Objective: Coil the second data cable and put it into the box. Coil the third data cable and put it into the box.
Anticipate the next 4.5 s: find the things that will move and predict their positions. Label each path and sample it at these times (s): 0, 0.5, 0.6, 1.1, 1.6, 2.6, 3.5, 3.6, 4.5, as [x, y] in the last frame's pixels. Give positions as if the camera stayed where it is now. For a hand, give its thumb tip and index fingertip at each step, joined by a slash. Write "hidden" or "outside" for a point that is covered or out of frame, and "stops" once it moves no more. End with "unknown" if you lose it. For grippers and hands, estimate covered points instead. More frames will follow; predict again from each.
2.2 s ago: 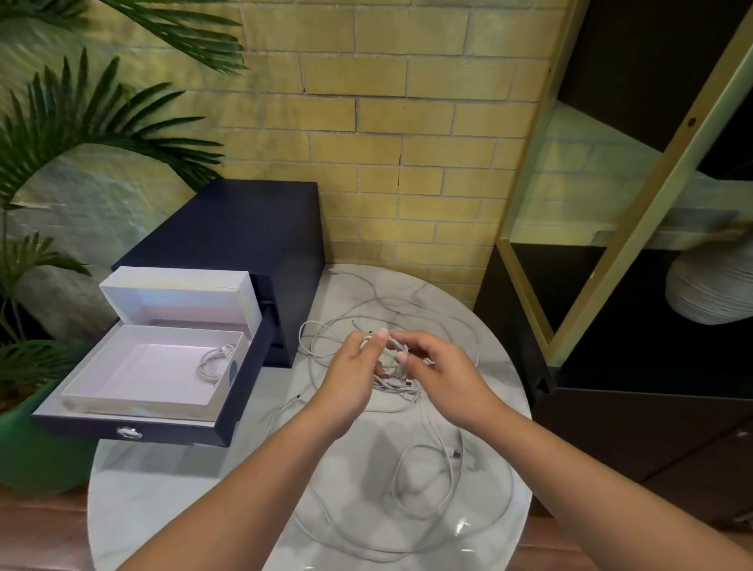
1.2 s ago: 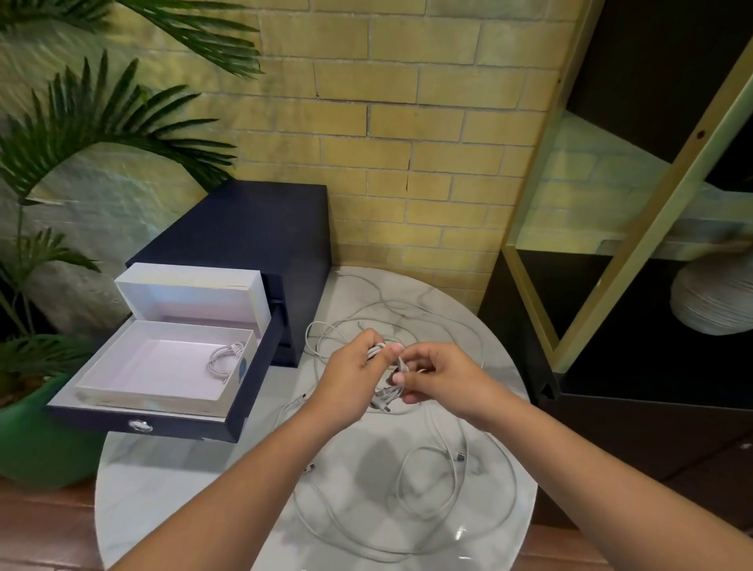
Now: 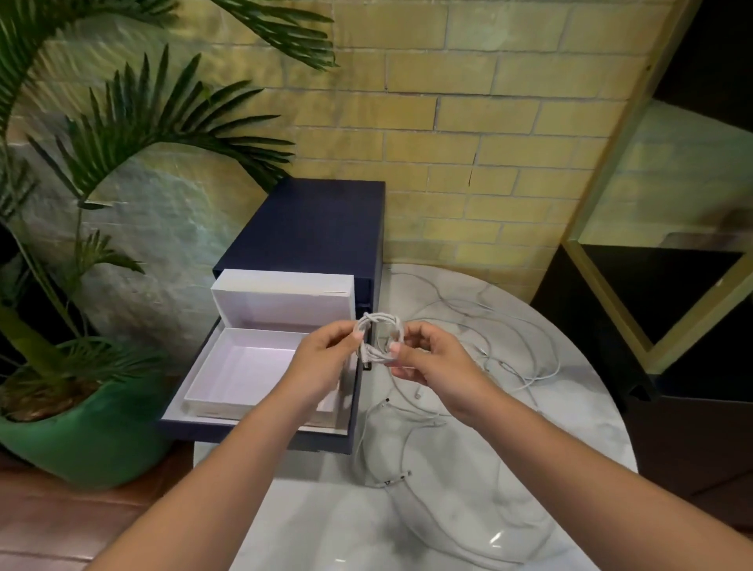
coiled white data cable: [379, 337] [316, 359] [314, 362] [319, 366] stops
long white USB data cable: [453, 494] [453, 494] [453, 494] [453, 494] [453, 494] [453, 494] [453, 494] [453, 494] [475, 387]
left hand: [359, 328]/[372, 327] [303, 343]/[313, 329] [299, 346]/[308, 334] [302, 348]/[309, 343] [328, 379]/[317, 342] [328, 355]/[318, 336] [480, 436]/[483, 429] [483, 445]/[487, 438] [486, 410]/[467, 367]
right hand: [389, 348]/[391, 340] [331, 365]/[326, 345] [333, 361]/[329, 340] [331, 385]/[337, 334] [331, 386]/[334, 335] [349, 371]/[349, 338] [532, 447]/[528, 422] [533, 448]/[525, 426] [551, 380]/[545, 383]

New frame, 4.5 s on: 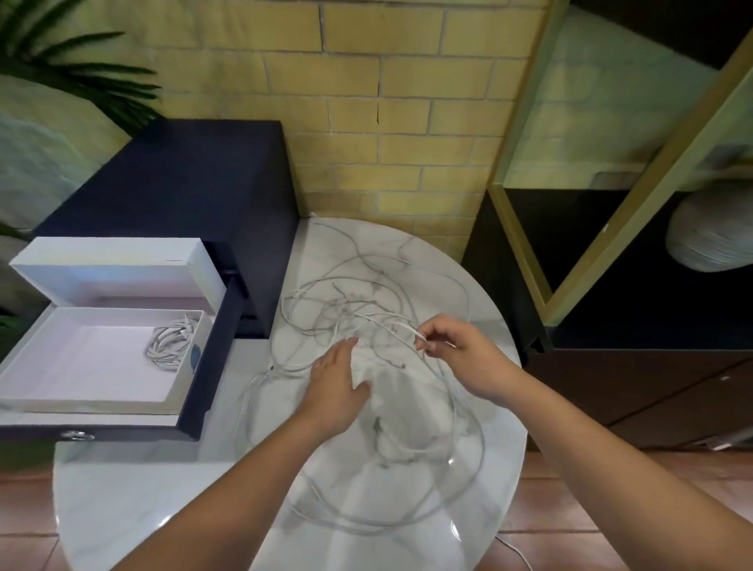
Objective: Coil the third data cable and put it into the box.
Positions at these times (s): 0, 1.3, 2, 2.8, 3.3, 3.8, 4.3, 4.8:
long white USB data cable: [406, 341] [374, 296] [418, 306] [388, 269] [369, 282] [374, 281] [389, 313] [398, 309]
left hand: [367, 377]/[353, 332] [341, 263]/[348, 271] [321, 356]/[326, 364] [338, 338]/[349, 335] [359, 296]/[377, 303] [338, 239]/[359, 236] [345, 352]/[347, 359] [351, 359]/[360, 343]
right hand: [425, 344]/[412, 349] [362, 327]/[349, 329] [416, 234]/[397, 240] [421, 192]/[411, 191] [429, 211]/[425, 216] [398, 320]/[387, 327] [395, 291]/[384, 295] [412, 260]/[400, 262]

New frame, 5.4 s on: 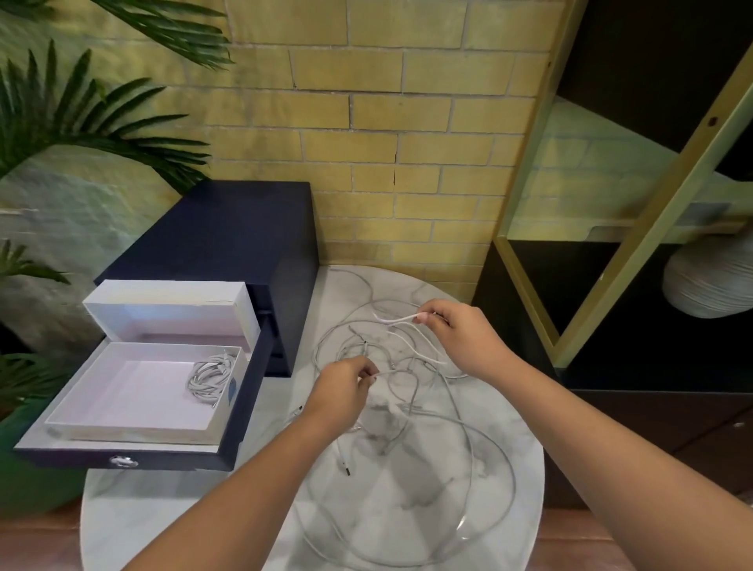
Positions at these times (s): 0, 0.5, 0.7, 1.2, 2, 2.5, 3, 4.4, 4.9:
long white USB data cable: [406, 341] [417, 329] [444, 341] [425, 305] [385, 365] [404, 323] [403, 308] [377, 349] [414, 317]
left hand: [365, 374]/[375, 374] [412, 340]/[434, 353] [403, 373]/[391, 367] [407, 331]/[415, 348] [378, 312]/[390, 317] [375, 331]/[392, 346] [383, 313]/[409, 323] [372, 342]/[385, 322] [394, 334]/[412, 336]
right hand: [421, 312]/[415, 320] [441, 270]/[426, 273] [456, 256]/[440, 265] [454, 264]/[437, 259] [388, 370]/[401, 393] [423, 297]/[425, 310] [436, 295]/[432, 310] [400, 376]/[397, 386] [434, 294]/[429, 303]

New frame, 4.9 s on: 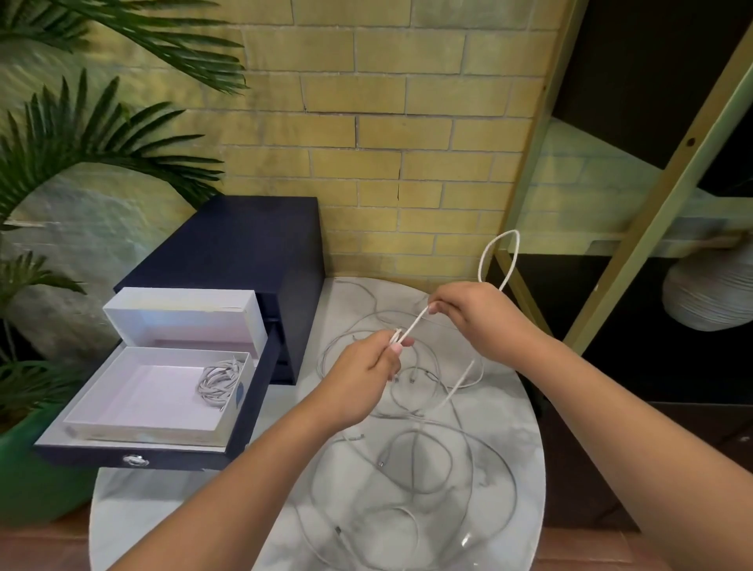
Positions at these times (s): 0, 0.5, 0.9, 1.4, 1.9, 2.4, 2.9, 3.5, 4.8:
long white USB data cable: [414, 324] [403, 334] [367, 323] [396, 358] [406, 369] [420, 367] [399, 351] [350, 344] [363, 325]
left hand: [394, 338]/[413, 341] [407, 321]/[426, 309] [367, 313]/[376, 293] [389, 361]/[375, 373] [406, 369]/[389, 388] [423, 364]/[431, 384] [400, 345]/[411, 366] [355, 342]/[361, 319] [363, 326]/[375, 304]
right hand: [434, 302]/[429, 311] [418, 360]/[410, 368] [395, 409]/[385, 417] [442, 349]/[432, 350] [461, 355]/[446, 356] [454, 362]/[446, 358] [447, 344]/[439, 344] [360, 397]/[362, 426] [367, 382]/[361, 397]

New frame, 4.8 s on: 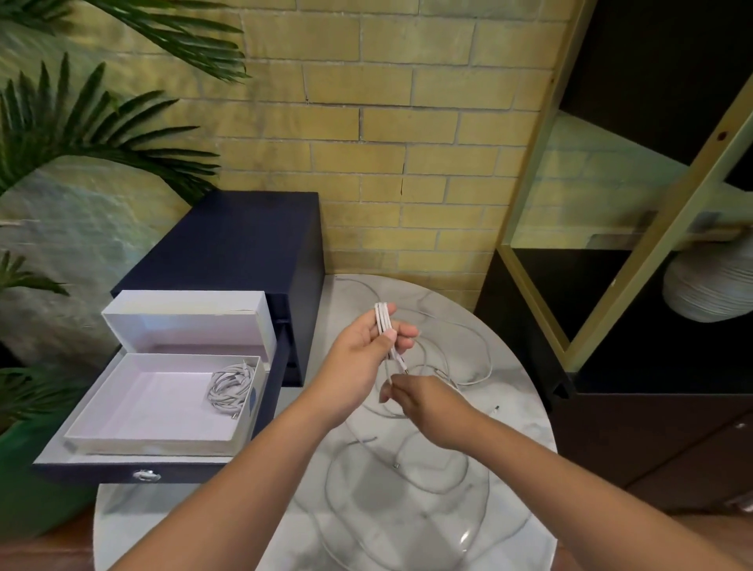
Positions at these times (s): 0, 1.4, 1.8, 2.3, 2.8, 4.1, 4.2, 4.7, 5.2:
long white USB data cable: [385, 326] [386, 320] [373, 347] [376, 339] [385, 335] [391, 353] [393, 354] [397, 367] [398, 362]
left hand: [388, 328]/[399, 304] [389, 320]/[405, 300] [381, 341]/[381, 355] [375, 341]/[389, 348] [376, 314]/[407, 319] [400, 349]/[409, 366] [402, 352]/[412, 368] [402, 347]/[420, 376] [397, 343]/[402, 371]
right hand: [389, 385]/[383, 401] [382, 381]/[388, 412] [393, 364]/[401, 386] [422, 307]/[415, 330] [406, 341]/[400, 359] [432, 346]/[426, 366] [432, 344]/[427, 362] [424, 324]/[415, 326] [426, 343]/[420, 333]

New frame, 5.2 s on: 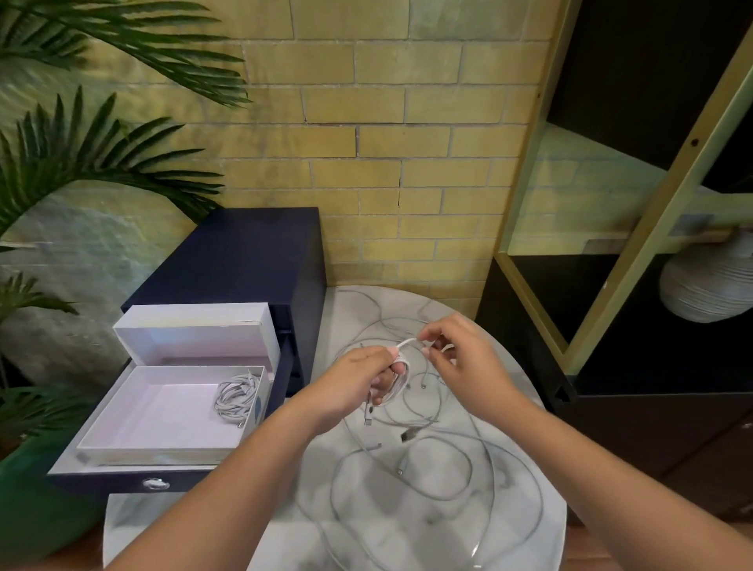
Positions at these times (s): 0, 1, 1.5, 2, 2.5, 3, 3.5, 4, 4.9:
long white USB data cable: [397, 366] [397, 377] [396, 367] [398, 359] [397, 356] [395, 353] [391, 350] [388, 357] [379, 359]
left hand: [396, 347]/[401, 375] [397, 353]/[402, 386] [395, 336]/[400, 369] [390, 330]/[398, 359] [387, 328]/[396, 353] [384, 324]/[395, 351] [379, 319]/[392, 346] [373, 331]/[375, 359] [362, 331]/[365, 359]
right hand: [424, 348]/[418, 338] [394, 381]/[389, 381] [399, 375]/[400, 349] [392, 367]/[391, 336] [394, 368]/[396, 328] [392, 359]/[396, 318] [388, 353]/[402, 330] [400, 355]/[398, 351] [390, 355]/[384, 378]

